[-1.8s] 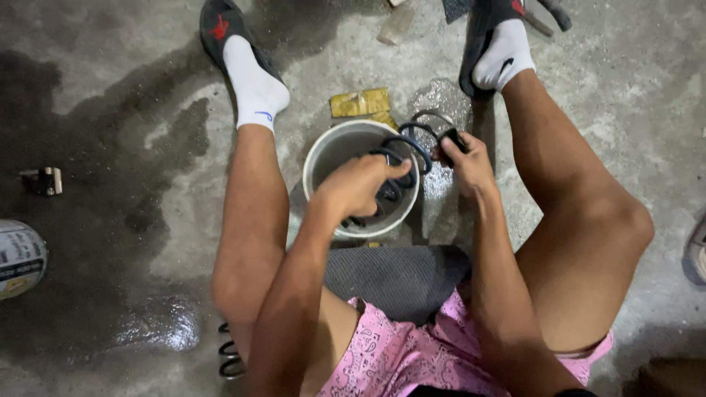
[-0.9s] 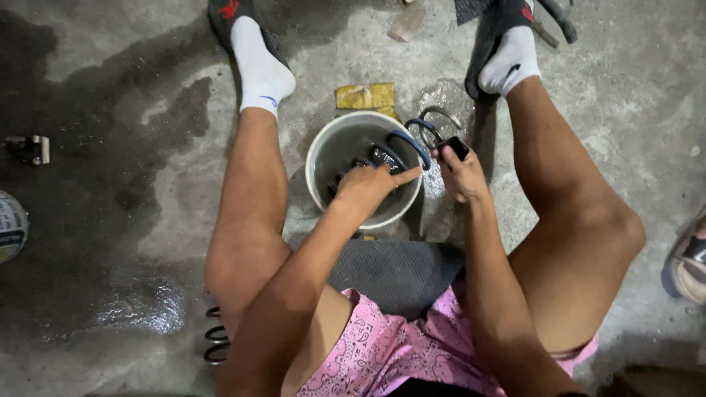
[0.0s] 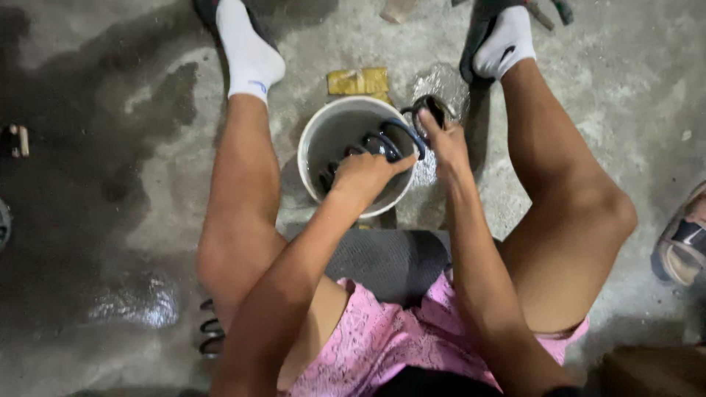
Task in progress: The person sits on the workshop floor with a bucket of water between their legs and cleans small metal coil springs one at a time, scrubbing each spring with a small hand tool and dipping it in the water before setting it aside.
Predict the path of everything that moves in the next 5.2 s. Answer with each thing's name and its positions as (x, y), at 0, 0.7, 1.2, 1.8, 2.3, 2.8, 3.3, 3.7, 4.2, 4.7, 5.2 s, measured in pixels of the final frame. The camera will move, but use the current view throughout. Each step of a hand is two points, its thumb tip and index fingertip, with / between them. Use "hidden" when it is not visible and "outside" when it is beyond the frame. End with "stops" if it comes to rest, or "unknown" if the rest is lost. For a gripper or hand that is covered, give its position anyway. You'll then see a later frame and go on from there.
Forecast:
blue and black coil spring: (388, 143) (386, 141) (388, 139) (385, 143) (390, 133) (391, 134) (393, 130) (401, 121) (402, 131) (401, 143) (396, 142)
black sandpaper piece: (430, 110) (448, 120) (449, 120) (455, 150) (431, 140) (425, 145) (435, 139) (525, 53) (465, 72) (495, 105) (473, 121)
left hand: (377, 170)/(413, 157) (379, 170)/(415, 155) (357, 183)/(408, 159) (370, 125)/(356, 154) (391, 148)/(359, 155) (398, 143)/(362, 134) (394, 164)/(366, 127) (405, 136)/(380, 102) (374, 87)/(362, 98) (419, 141)/(395, 136) (388, 162)/(389, 110)
right hand: (423, 110)/(421, 120) (440, 112)/(438, 114) (444, 110)/(439, 113) (447, 135)/(458, 130) (427, 135)/(440, 115) (434, 135)/(435, 120) (439, 124)/(439, 112) (541, 46)/(505, 31) (475, 61)/(456, 57) (485, 100)/(483, 98) (468, 113)/(466, 108)

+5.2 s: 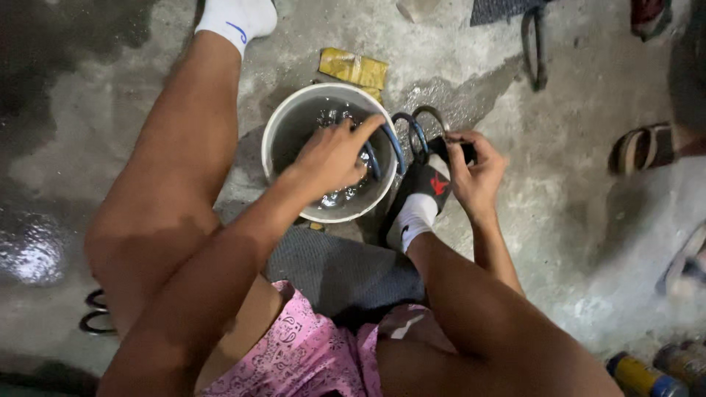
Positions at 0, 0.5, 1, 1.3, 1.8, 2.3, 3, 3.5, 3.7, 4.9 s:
blue and black coil spring: (377, 149) (381, 150) (384, 147) (382, 151) (381, 146) (386, 138) (385, 136) (378, 148) stops
black sandpaper piece: (458, 151) (499, 142) (490, 123) (474, 141) (572, 101) (593, 254) (689, 253) (410, 64) (422, 67) hidden
left hand: (361, 166)/(379, 112) (353, 149)/(362, 129) (372, 169)/(377, 128) (359, 165)/(376, 126) (362, 153)/(372, 116) (372, 150)/(379, 115) (402, 142)/(401, 96) (405, 68)/(399, 67) (407, 59)/(404, 60) unknown
right hand: (456, 142)/(456, 136) (487, 131)/(490, 129) (470, 133)/(499, 102) (461, 137)/(470, 119) (569, 115)/(571, 99) (586, 261)/(609, 247) (651, 261)/(638, 254) (460, 331)/(425, 311) (472, 365)/(458, 339) (408, 305)/(434, 300)

